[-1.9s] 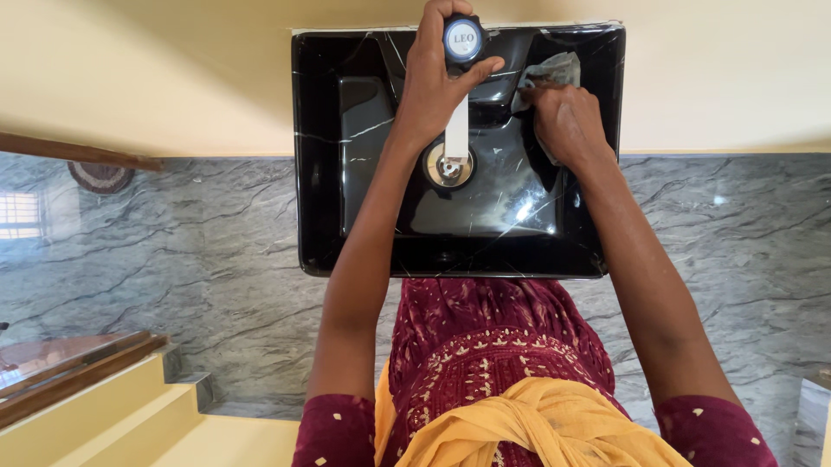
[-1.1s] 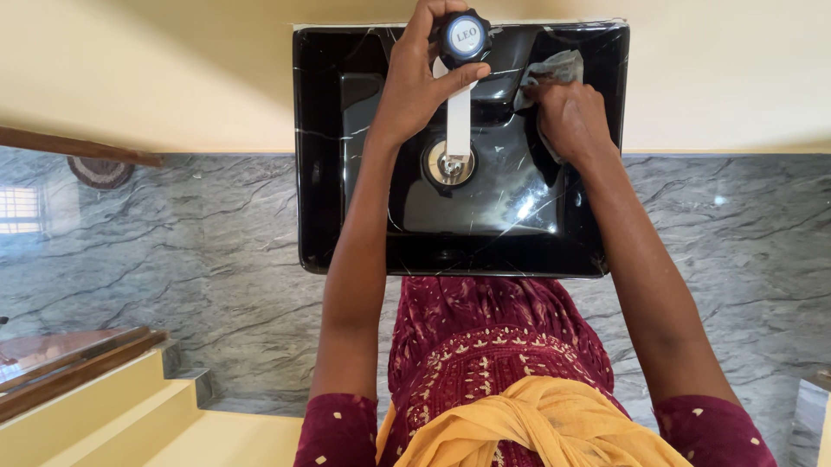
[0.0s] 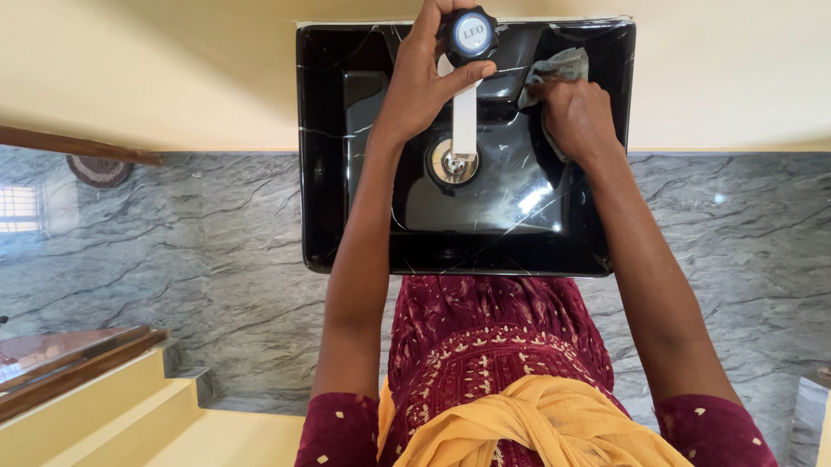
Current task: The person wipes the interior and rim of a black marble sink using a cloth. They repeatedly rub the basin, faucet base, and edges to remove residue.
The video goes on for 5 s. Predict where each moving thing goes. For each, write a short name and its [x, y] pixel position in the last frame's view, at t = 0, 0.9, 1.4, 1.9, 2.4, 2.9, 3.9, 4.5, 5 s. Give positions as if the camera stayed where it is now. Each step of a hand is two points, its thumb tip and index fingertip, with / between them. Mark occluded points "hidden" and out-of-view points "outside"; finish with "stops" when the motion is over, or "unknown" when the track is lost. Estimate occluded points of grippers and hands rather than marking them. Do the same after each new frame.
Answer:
grey cleaning cloth: [556, 71] [556, 72] [558, 72] [557, 73] [557, 72] [557, 72] [559, 73] [583, 45] [584, 46]
left hand: [500, 73]/[473, 13] [499, 75]/[474, 13] [500, 75]/[474, 14] [500, 69]/[470, 15] [501, 70]/[472, 15] [502, 70]/[473, 17] [503, 70]/[475, 14] [503, 72]/outside [504, 73]/[467, 1]
right hand: [552, 98]/[533, 91] [554, 98]/[534, 90] [554, 99]/[535, 92] [554, 97]/[534, 91] [555, 99]/[534, 90] [553, 97]/[534, 92] [558, 99]/[539, 90] [584, 76]/[560, 58] [585, 76]/[561, 58]

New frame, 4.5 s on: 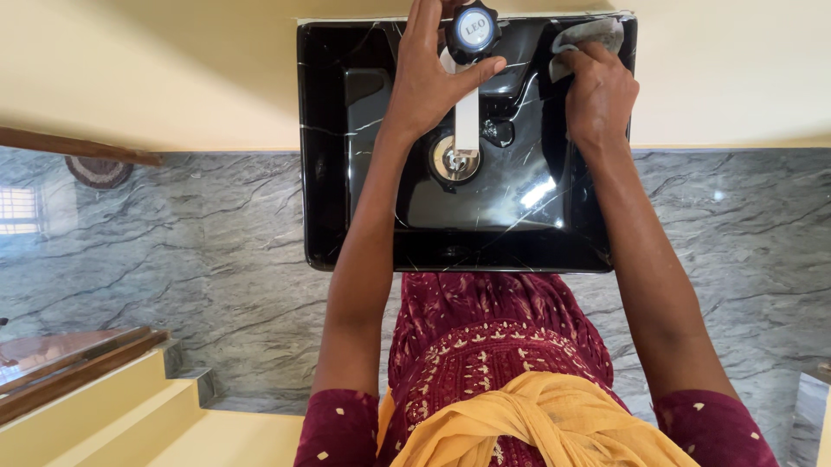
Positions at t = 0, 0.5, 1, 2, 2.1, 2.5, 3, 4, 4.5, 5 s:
left hand: [507, 67]/outside [507, 68]/outside [506, 68]/outside [510, 71]/outside [510, 70]/outside [509, 69]/[469, 1] [508, 69]/[473, 6] [501, 75]/[482, 7] [489, 72]/outside [485, 76]/[480, 5]

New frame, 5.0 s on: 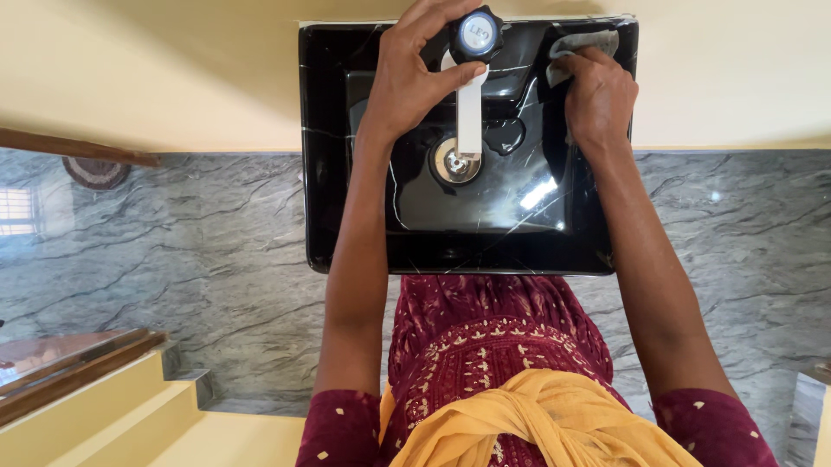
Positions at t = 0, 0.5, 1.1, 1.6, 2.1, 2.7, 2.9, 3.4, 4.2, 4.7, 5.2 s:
grey cleaning cloth: [583, 47] [582, 47] [612, 45] [532, 224] [420, 192] [431, 111] [433, 191] [433, 105] [668, 222] [710, 238] [707, 237]
black faucet knob with blue-white cap: [478, 32] [476, 32] [486, 32] [602, 23] stops
left hand: [484, 76]/[479, 5] [490, 75]/[470, 10] [487, 55]/outside [378, 129]/[370, 96] [371, 153]/[369, 128] [389, 156]/[387, 130] [383, 155]/[384, 128] [386, 155]/[387, 128] [382, 157]/[385, 131] [505, 209]/[505, 194] [527, 152]/[524, 141]
right hand: [583, 73]/[560, 57] [582, 75]/[558, 58] [610, 85]/[582, 70] [538, 275]/[515, 243] [407, 248]/[399, 197] [397, 155]/[412, 104] [412, 238]/[414, 187] [397, 131]/[410, 87] [606, 237]/[640, 247] [630, 189]/[650, 185] [626, 183]/[644, 189]

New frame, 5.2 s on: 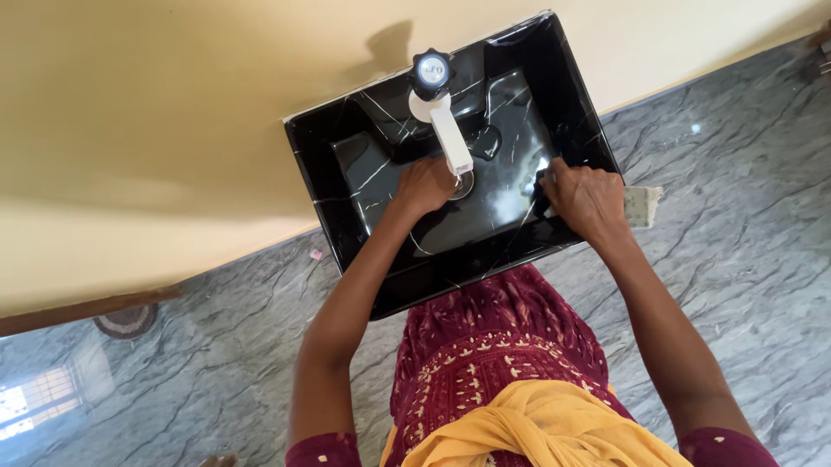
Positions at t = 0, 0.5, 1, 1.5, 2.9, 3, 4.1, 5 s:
grey cleaning cloth: [630, 204] [635, 203] [633, 205] [635, 206] [633, 208] [631, 207] [608, 154] [570, 109]
left hand: [454, 177]/[450, 168] [411, 223]/[403, 208] [457, 172]/[453, 171] [422, 206]/[429, 178] [518, 214]/[504, 166] [520, 193]/[500, 145] [490, 196]/[459, 150] [471, 210]/[425, 175]
right hand: [544, 178]/[562, 178] [547, 177]/[564, 175] [547, 176]/[562, 177] [546, 177]/[561, 176] [543, 178]/[559, 176] [541, 181]/[556, 178] [512, 128]/[524, 117] [495, 117]/[504, 113]

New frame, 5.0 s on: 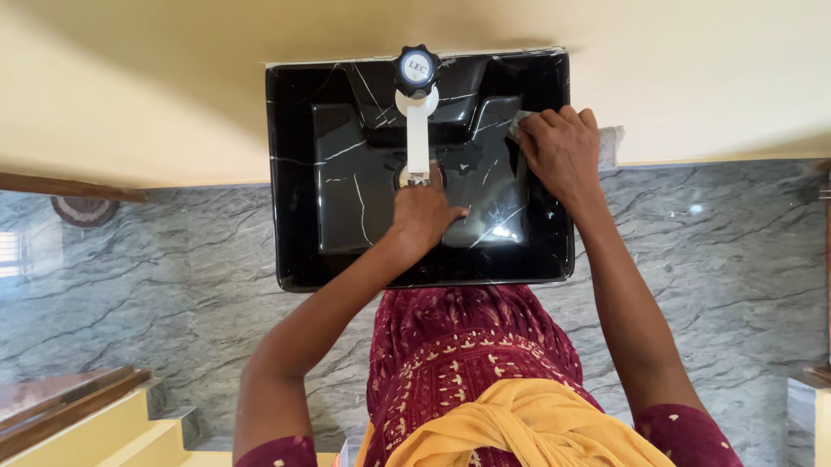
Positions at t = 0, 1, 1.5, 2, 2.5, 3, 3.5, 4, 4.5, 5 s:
left hand: [469, 214]/[433, 169] [471, 219]/[443, 174] [469, 207]/[419, 170] [468, 209]/[425, 181] [489, 212]/[453, 155] [504, 218]/[467, 157] [504, 211]/[468, 151] [427, 194]/[380, 152] [427, 194]/[395, 149] [425, 208]/[399, 172]

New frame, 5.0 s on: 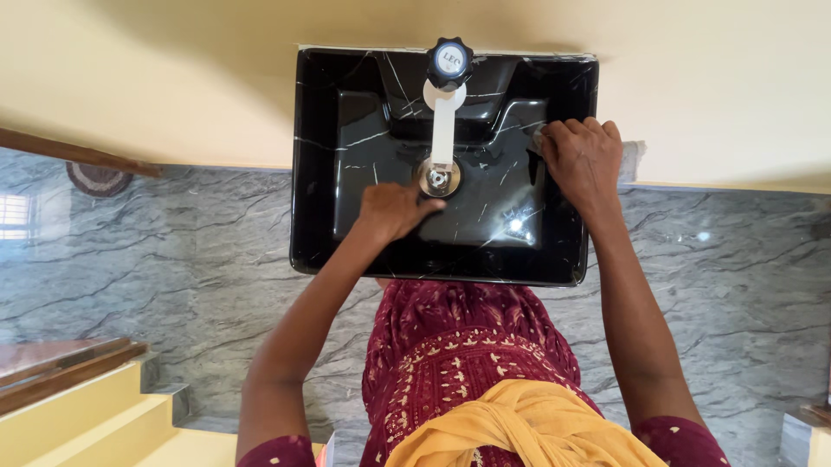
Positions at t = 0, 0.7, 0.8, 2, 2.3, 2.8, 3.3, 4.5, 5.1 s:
grey cleaning cloth: [614, 157] [614, 156] [614, 156] [616, 159] [617, 158] [612, 159] [568, 218] [586, 126] [442, 245]
left hand: [445, 203]/[421, 165] [460, 191]/[436, 163] [472, 194]/[454, 159] [464, 200]/[427, 165] [414, 195]/[404, 197] [389, 202]/[398, 175] [362, 176]/[359, 153] [383, 190]/[371, 177] [379, 179]/[365, 150]
right hand: [541, 135]/[548, 134] [541, 135]/[549, 133] [542, 136]/[550, 134] [542, 137]/[550, 137] [542, 137]/[549, 136] [539, 138]/[548, 138] [527, 243]/[526, 212] [564, 151]/[564, 119] [438, 269]/[419, 254]

